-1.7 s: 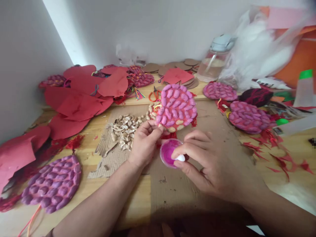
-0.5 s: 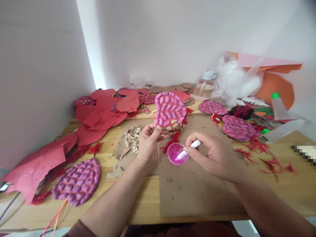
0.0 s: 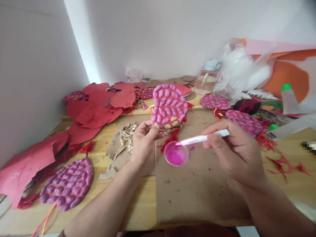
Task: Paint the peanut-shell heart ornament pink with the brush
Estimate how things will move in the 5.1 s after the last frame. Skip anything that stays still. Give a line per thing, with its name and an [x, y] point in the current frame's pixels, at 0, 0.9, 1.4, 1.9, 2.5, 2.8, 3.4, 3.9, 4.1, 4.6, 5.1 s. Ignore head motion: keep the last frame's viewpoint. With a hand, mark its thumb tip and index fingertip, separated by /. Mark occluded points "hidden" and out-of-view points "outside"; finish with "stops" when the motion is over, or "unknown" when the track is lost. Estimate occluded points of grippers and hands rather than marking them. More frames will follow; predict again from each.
pink peanut-shell heart ornament: [169, 105] [179, 106] [179, 106] [180, 108] [181, 105] [179, 106] [176, 104] [175, 105] stops
white pen-style brush: [202, 138] [201, 132] [203, 131] [199, 131] [206, 129] [200, 128] [204, 130] [198, 135] [194, 135] [200, 132] [200, 133]
left hand: [162, 124]/[157, 125] [171, 129]/[163, 128] [172, 129]/[163, 129] [171, 129]/[163, 129] [172, 130]/[163, 128] [170, 129]/[162, 128] [168, 128]/[160, 127] [166, 127]/[159, 126] stops
right hand: [208, 138]/[204, 137] [202, 139]/[199, 130] [204, 136]/[201, 129] [202, 136]/[200, 128] [205, 135]/[202, 128] [203, 134]/[200, 128] [204, 137]/[202, 129] [199, 139]/[196, 135] [197, 140]/[195, 135] [200, 138]/[198, 133] [201, 138]/[198, 133]

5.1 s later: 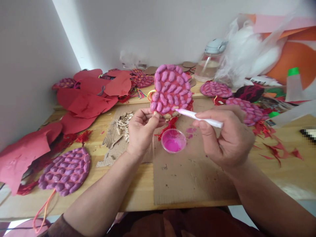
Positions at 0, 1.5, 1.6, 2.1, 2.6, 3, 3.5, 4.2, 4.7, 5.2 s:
white pen-style brush: [198, 117] [198, 114] [197, 117] [193, 116] [197, 114] [201, 112] [202, 109] [208, 106] [202, 106] [211, 104]
right hand: [199, 123]/[196, 117] [200, 120]/[197, 115] [198, 122]/[195, 117] [198, 121]/[195, 115] [201, 119]/[199, 113] [208, 116]/[205, 109] [209, 111]/[207, 106] [214, 108]/[210, 102] [213, 107]/[209, 102] [218, 105]/[214, 101]

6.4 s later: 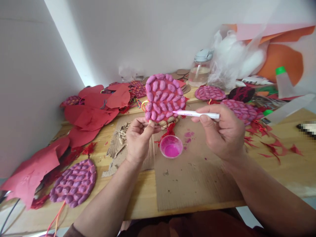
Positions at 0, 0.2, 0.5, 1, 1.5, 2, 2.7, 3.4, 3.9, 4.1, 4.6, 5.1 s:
pink peanut-shell heart ornament: [164, 98] [163, 98] [166, 99] [161, 99] [160, 100] [160, 99] [161, 99] [162, 101] [156, 99] [155, 98] [154, 98] [157, 100]
white pen-style brush: [196, 114] [198, 114] [196, 116] [196, 115] [193, 117] [192, 120] [191, 121] [191, 120] [187, 133] [179, 144] [175, 144] [177, 141]
right hand: [201, 118]/[198, 113] [202, 118]/[199, 113] [201, 120]/[198, 115] [202, 119]/[199, 112] [198, 123]/[192, 117] [194, 125]/[190, 119] [196, 124]/[192, 118] [196, 124]/[192, 119] [190, 134]/[185, 130] [179, 145]/[176, 143] [176, 146]/[174, 146] [179, 142]/[175, 140]

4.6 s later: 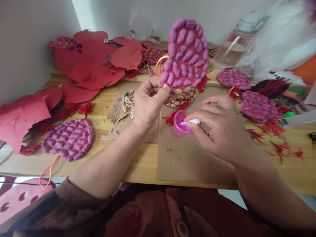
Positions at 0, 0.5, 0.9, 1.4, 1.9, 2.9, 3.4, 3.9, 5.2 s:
pink peanut-shell heart ornament: [186, 56] [190, 59] [190, 68] [193, 67] [195, 65] [196, 63] [194, 63] stops
white pen-style brush: [191, 122] [196, 119] [242, 93] [235, 93] [232, 93] [230, 93] [226, 96] [233, 93] [243, 90]
left hand: [173, 85]/[163, 87] [176, 86]/[166, 88] [175, 90]/[166, 93] [175, 91]/[168, 93] [177, 90]/[168, 92] [178, 90]/[169, 92] [177, 90]/[168, 91] stops
right hand: [191, 125]/[189, 124] [198, 120]/[195, 117] [248, 97]/[246, 88] [241, 98]/[239, 89] [236, 99]/[235, 90] [233, 100]/[236, 89] [228, 103]/[231, 92] [238, 98]/[237, 90] [247, 95]/[247, 86]

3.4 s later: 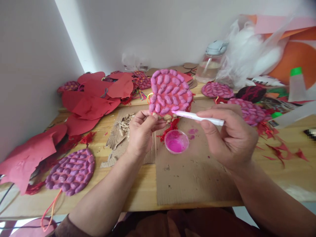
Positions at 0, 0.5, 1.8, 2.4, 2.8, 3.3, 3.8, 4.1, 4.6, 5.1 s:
white pen-style brush: [198, 117] [203, 114] [210, 110] [209, 111] [210, 110] [208, 112] [204, 113] [202, 116] [196, 120] [196, 119]
right hand: [203, 122]/[199, 115] [209, 117]/[204, 112] [215, 114]/[212, 107] [213, 115]/[210, 109] [215, 115]/[213, 109] [214, 116]/[212, 109] [212, 118]/[210, 109] [206, 122]/[207, 113] [200, 125]/[197, 117] [199, 125]/[198, 116]

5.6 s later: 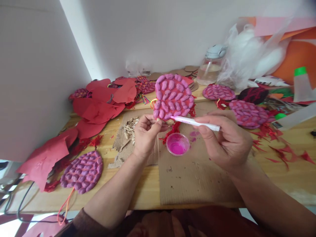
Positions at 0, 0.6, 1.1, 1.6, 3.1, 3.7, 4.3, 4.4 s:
pink peanut-shell heart ornament: [173, 97] [177, 99] [181, 102] [181, 102] [184, 104] [180, 101] [173, 100] [169, 100]
white pen-style brush: [195, 122] [190, 121] [194, 118] [192, 118] [197, 115] [212, 106] [210, 112] [202, 124]
left hand: [164, 120]/[157, 121] [167, 122]/[160, 122] [171, 124]/[163, 124] [171, 125]/[164, 124] [173, 126]/[165, 126] [171, 125]/[162, 125] [165, 120]/[157, 121] [161, 118]/[154, 120]
right hand: [199, 128]/[197, 119] [194, 127]/[192, 118] [198, 126]/[197, 115] [196, 126]/[195, 115] [200, 121]/[202, 111] [218, 108]/[220, 101] [217, 112]/[215, 108] [205, 122]/[202, 120]

